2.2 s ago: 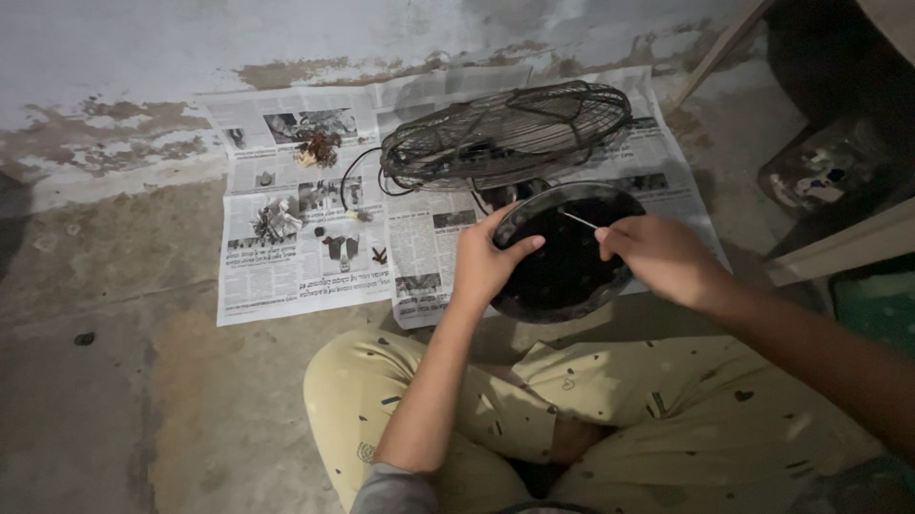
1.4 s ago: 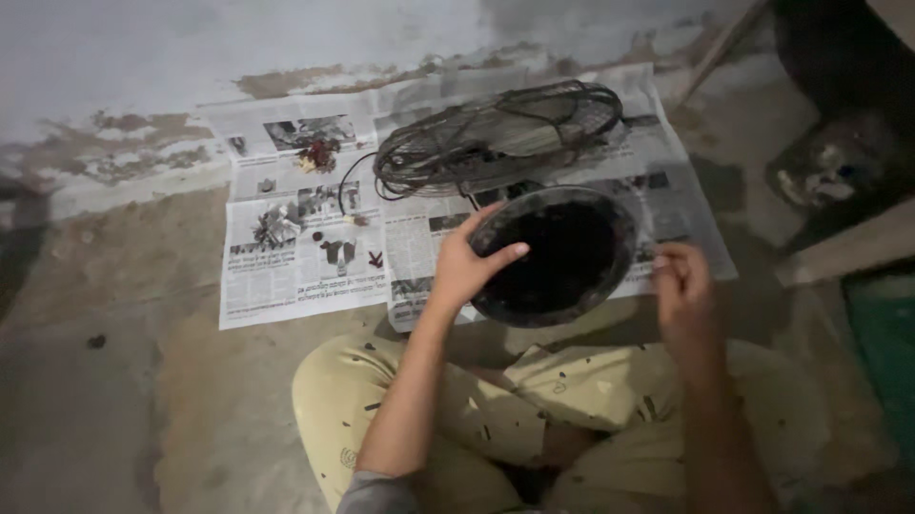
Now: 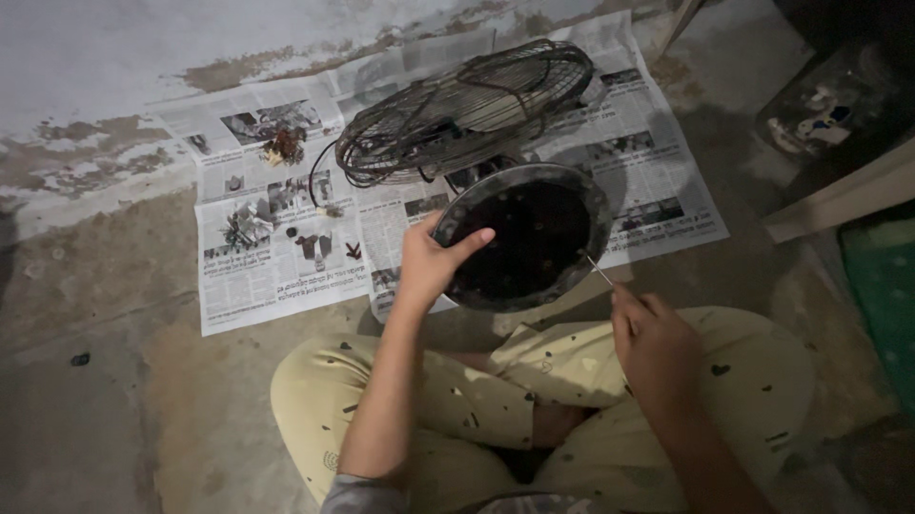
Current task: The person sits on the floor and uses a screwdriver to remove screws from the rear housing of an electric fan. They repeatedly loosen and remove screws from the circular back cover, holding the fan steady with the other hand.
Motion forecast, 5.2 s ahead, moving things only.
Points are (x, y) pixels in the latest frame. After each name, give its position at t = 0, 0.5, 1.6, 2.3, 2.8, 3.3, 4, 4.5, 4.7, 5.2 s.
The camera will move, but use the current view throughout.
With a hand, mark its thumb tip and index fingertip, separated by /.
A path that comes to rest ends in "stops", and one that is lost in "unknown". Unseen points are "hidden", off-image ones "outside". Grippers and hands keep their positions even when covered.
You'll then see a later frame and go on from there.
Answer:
red-handled screwdriver: (615, 287) (611, 287) (609, 287) (608, 286) (601, 278) (612, 277) (613, 276) (684, 211) (641, 203) (627, 247)
left hand: (488, 235)/(475, 221) (486, 235)/(476, 216) (486, 234)/(475, 216) (486, 236)/(474, 217) (489, 237)/(476, 214) (492, 236)/(479, 217) (493, 237)/(479, 218) (478, 251)/(453, 211) (472, 275)/(443, 271) (455, 215)/(441, 206)
right hand: (619, 305)/(618, 287) (615, 304)/(614, 290) (614, 308)/(613, 287) (613, 311)/(611, 286) (626, 319)/(615, 281) (630, 305)/(623, 278) (619, 277)/(631, 312) (658, 215)/(668, 217) (617, 207)/(627, 203) (600, 255)/(606, 249)

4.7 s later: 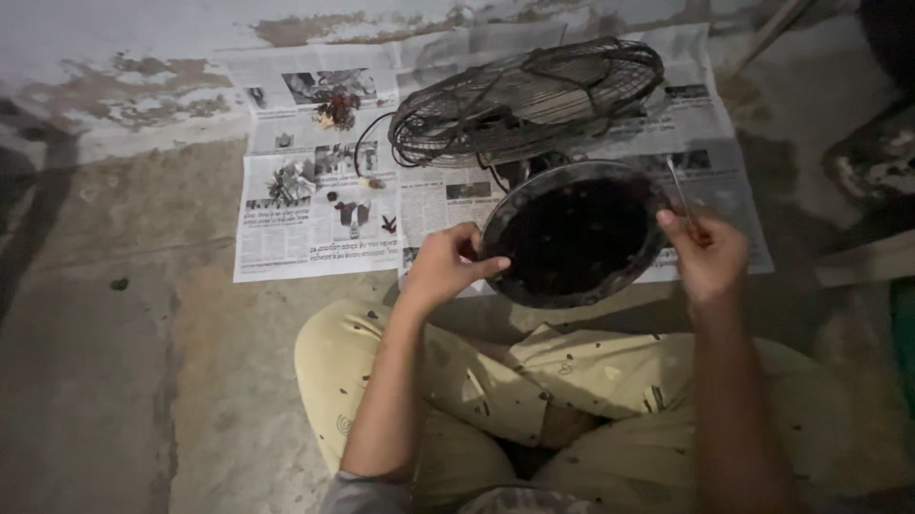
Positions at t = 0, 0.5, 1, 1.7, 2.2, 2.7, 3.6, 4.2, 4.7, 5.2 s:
electric fan with round black base: (575, 233) (558, 227) (576, 237) (569, 244) (556, 227) (557, 218) (556, 217) (556, 214) (556, 213) (558, 227)
red-handled screwdriver: (688, 214) (666, 257) (705, 206) (680, 219) (608, 153) (482, 179) (688, 194) stops
left hand: (505, 264)/(476, 256) (498, 201)/(484, 190) (496, 304)/(487, 285) (493, 252)/(495, 222) (486, 227)/(483, 217) (514, 277)/(504, 297) (525, 284)/(523, 270) (473, 248)/(464, 226) (468, 265)/(464, 265) (449, 288)/(469, 268)
right hand: (663, 215)/(673, 213) (636, 262)/(643, 256) (675, 200)/(684, 182) (647, 241)/(663, 215) (595, 178)/(595, 137) (506, 171)/(467, 170) (656, 204)/(660, 200) (656, 205)/(659, 198) (657, 213)/(661, 202) (674, 201)/(671, 201)

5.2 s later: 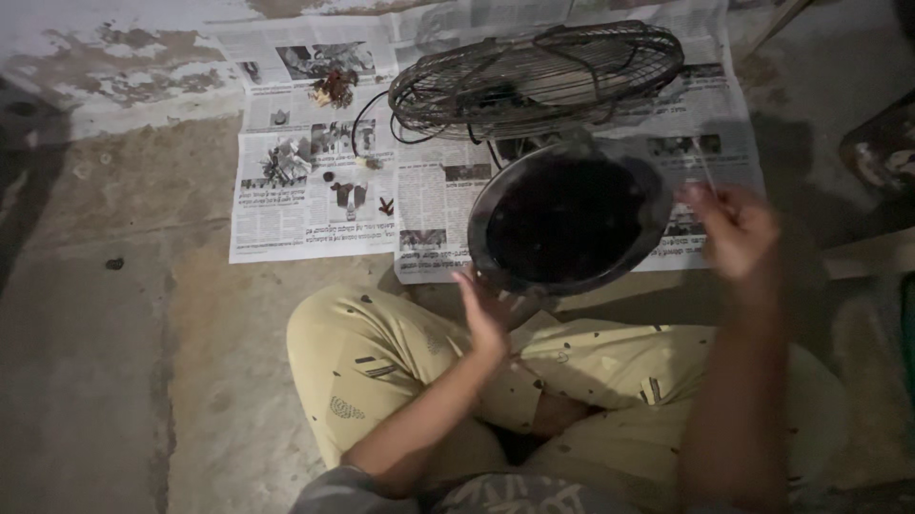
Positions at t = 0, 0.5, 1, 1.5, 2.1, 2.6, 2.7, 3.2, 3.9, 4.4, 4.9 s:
electric fan with round black base: (569, 217) (564, 218) (553, 217) (553, 207) (554, 209) (555, 202) (556, 202) (541, 214) (561, 211) (571, 198) (559, 192)
red-handled screwdriver: (713, 191) (686, 195) (664, 240) (616, 274) (593, 289) (571, 289) (573, 290) (720, 267) (700, 192) (820, 97) (561, 178)
left hand: (454, 275)/(476, 255) (509, 275)/(496, 253) (475, 220)/(454, 208) (481, 162)/(480, 137) (497, 212)/(477, 191) (497, 197)/(474, 169) (497, 201)/(470, 171) (497, 225)/(474, 204) (517, 225)/(497, 211) (522, 215)/(507, 200) (512, 214)/(501, 200)
right hand: (694, 195)/(691, 195) (663, 205)/(667, 198) (629, 256)/(650, 255) (591, 280)/(598, 268) (573, 289)/(586, 292) (557, 292)/(577, 301) (556, 289)/(580, 302) (692, 249)/(694, 252) (691, 188)/(705, 187) (778, 100)/(807, 86) (515, 169)/(523, 161)

